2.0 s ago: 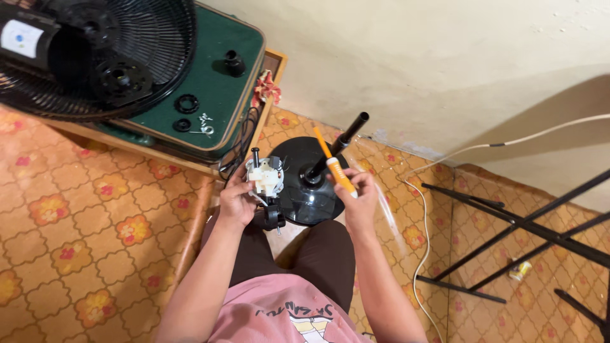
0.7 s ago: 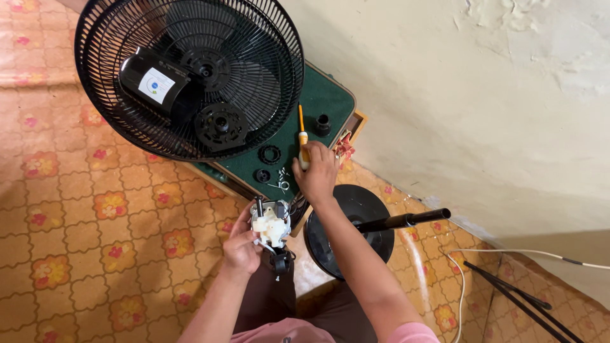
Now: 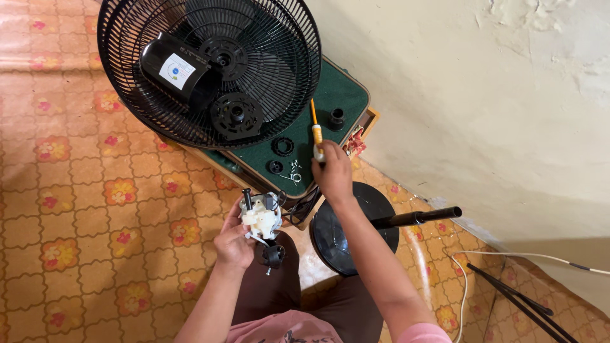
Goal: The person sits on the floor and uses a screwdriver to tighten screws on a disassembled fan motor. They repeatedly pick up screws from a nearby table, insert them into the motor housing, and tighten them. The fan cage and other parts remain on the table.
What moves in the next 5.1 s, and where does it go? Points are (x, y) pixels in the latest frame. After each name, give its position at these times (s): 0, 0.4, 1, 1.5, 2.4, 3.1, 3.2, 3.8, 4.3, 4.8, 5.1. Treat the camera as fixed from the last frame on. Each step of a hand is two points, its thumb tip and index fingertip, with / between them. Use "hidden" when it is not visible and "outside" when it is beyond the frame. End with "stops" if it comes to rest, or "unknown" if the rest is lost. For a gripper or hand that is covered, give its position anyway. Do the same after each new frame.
orange and white screwdriver: (316, 131) (314, 125) (307, 131) (304, 132) (352, 114) (335, 114) stops
small metal torsion spring: (295, 177) (295, 177) (295, 177) (295, 177) (295, 177) (295, 177) (295, 177) (295, 177) (295, 177) (291, 163) (309, 148)
left hand: (246, 226)/(249, 194) (256, 225)/(259, 192) (256, 227)/(258, 195) (256, 227)/(258, 195) (258, 225)/(262, 192) (253, 226)/(256, 191) stops
right hand: (315, 160)/(320, 145) (330, 150)/(331, 138) (318, 168)/(321, 158) (309, 164)/(320, 156) (344, 136)/(358, 136) (314, 142)/(340, 129) (314, 144)/(340, 130) (305, 177)/(311, 170) (305, 174)/(307, 165) (291, 174)/(296, 171) (312, 155)/(316, 152)

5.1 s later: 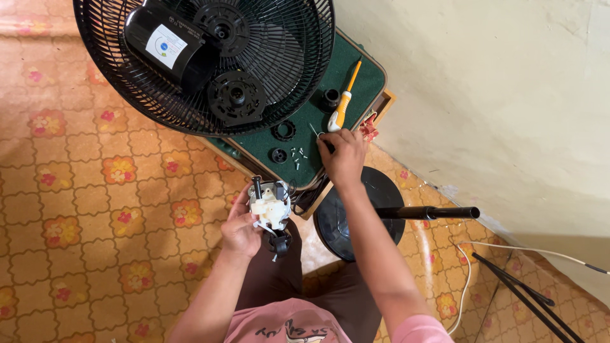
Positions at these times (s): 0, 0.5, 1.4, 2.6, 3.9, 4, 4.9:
fan motor with white gearbox: (271, 205) (271, 205) (271, 208) (269, 208) (273, 208) (276, 211) (352, 231)
small silver screw: (305, 156) (306, 158) (310, 134) stops
small silver screw: (301, 151) (301, 151) (301, 151) (301, 150) (324, 187) (322, 204) (377, 239)
left hand: (254, 217)/(257, 182) (255, 218)/(258, 182) (255, 220)/(257, 184) (253, 218)/(256, 183) (256, 220)/(260, 185) (260, 223)/(265, 185) (334, 222)/(352, 223)
right hand: (320, 141)/(324, 138) (296, 169)/(310, 163) (312, 140)/(317, 134) (303, 156)/(304, 147) (327, 190)/(327, 187) (326, 207)/(327, 203) (384, 253)/(385, 249)

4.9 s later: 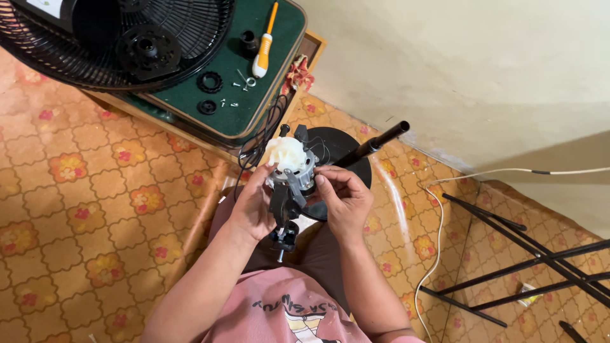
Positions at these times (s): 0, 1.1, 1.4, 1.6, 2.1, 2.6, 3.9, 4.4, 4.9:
fan motor with white gearbox: (291, 167) (325, 190) (328, 190) (325, 190) (320, 184) (313, 176) (308, 184) (307, 185) (308, 179)
small silver screw: (315, 170) hidden hidden hidden (357, 183) (342, 203) (349, 198) (341, 205) (318, 205)
left hand: (271, 160)/(291, 160) (304, 176)/(312, 162) (310, 179)/(315, 163) (311, 181)/(315, 163) (307, 178)/(305, 162) (297, 175)/(291, 158) (297, 190)/(286, 164) (293, 187)/(288, 165) (291, 178)/(285, 164)
right hand: (322, 179)/(322, 175) (350, 192)/(347, 191) (354, 194)/(351, 190) (349, 195)/(346, 191) (361, 187)/(361, 183) (345, 209)/(349, 202) (354, 202)/(354, 195) (345, 212)/(348, 204) (322, 211)/(325, 205)

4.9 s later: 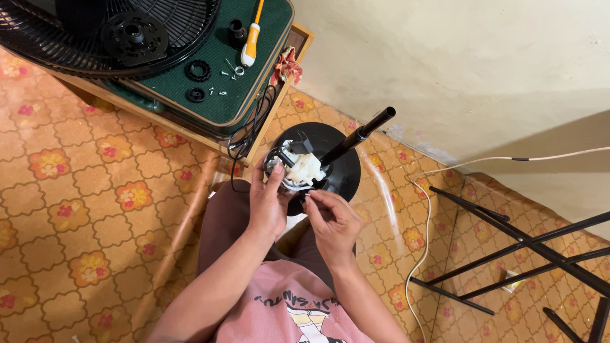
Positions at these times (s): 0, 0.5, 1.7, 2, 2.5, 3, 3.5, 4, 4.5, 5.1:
fan motor with white gearbox: (295, 169) (298, 166) (302, 181) (305, 187) (303, 186) (304, 189) (303, 190) (294, 187) (287, 184) (248, 166)
small silver screw: (306, 194) (303, 187) (338, 171) (314, 181) (323, 194) hidden hidden hidden hidden hidden
left hand: (279, 167)/(273, 155) (282, 169)/(273, 153) (288, 175)/(291, 156) (296, 190)/(296, 160) (299, 193)/(293, 160) (302, 195)/(298, 163) (303, 199)/(297, 167) (293, 191)/(287, 164) (278, 180)/(276, 162) (228, 160)/(233, 148)
right hand: (309, 200)/(312, 194) (304, 188)/(312, 185) (342, 177)/(347, 167) (320, 187)/(322, 178) (328, 201)/(330, 193) (321, 201)/(324, 180) (322, 196)/(320, 179) (309, 188)/(309, 182) (297, 178)/(299, 162) (261, 101)/(266, 99)

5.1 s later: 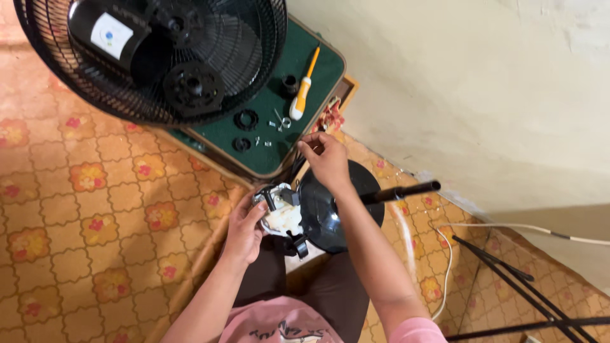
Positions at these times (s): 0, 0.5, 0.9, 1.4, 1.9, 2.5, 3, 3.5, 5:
orange and white screwdriver: (306, 83) (302, 86) (316, 121) (337, 191) (358, 245) (394, 285) outside outside (412, 292)
fan motor with white gearbox: (280, 210) (277, 203) (281, 202) (289, 211) (307, 223) (308, 236) (309, 235) (306, 235) (334, 208)
left hand: (263, 203)/(267, 189) (260, 195)/(265, 181) (265, 193)/(272, 181) (271, 201)/(278, 190) (286, 213)/(295, 206) (290, 229)/(296, 211) (303, 233)/(299, 209) (304, 235)/(298, 209) (333, 205)/(328, 185)
right hand: (301, 145)/(305, 143) (285, 114)/(307, 118) (305, 153)/(321, 153) (325, 220)/(338, 215) (347, 261)/(347, 254) (389, 284)/(392, 273) (388, 332)/(402, 318) (376, 323)/(390, 310) (385, 275)/(412, 281)

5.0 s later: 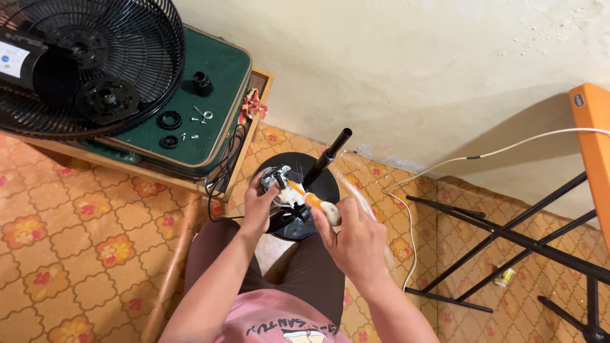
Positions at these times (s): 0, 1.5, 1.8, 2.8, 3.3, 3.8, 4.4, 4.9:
fan motor with white gearbox: (281, 188) (271, 179) (270, 178) (269, 185) (267, 185) (264, 186) (256, 182) (255, 181)
left hand: (278, 185)/(271, 171) (270, 178)/(263, 159) (268, 177)/(261, 158) (263, 188)/(262, 165) (263, 191)/(259, 166) (260, 193)/(254, 166) (254, 190)/(245, 164) (252, 192)/(244, 163)
right hand: (314, 212)/(337, 209) (305, 219)/(332, 196) (311, 215)/(331, 208) (320, 218)/(334, 194) (313, 234)/(339, 207) (320, 212)/(337, 200) (311, 231)/(334, 208) (316, 214)/(330, 203)

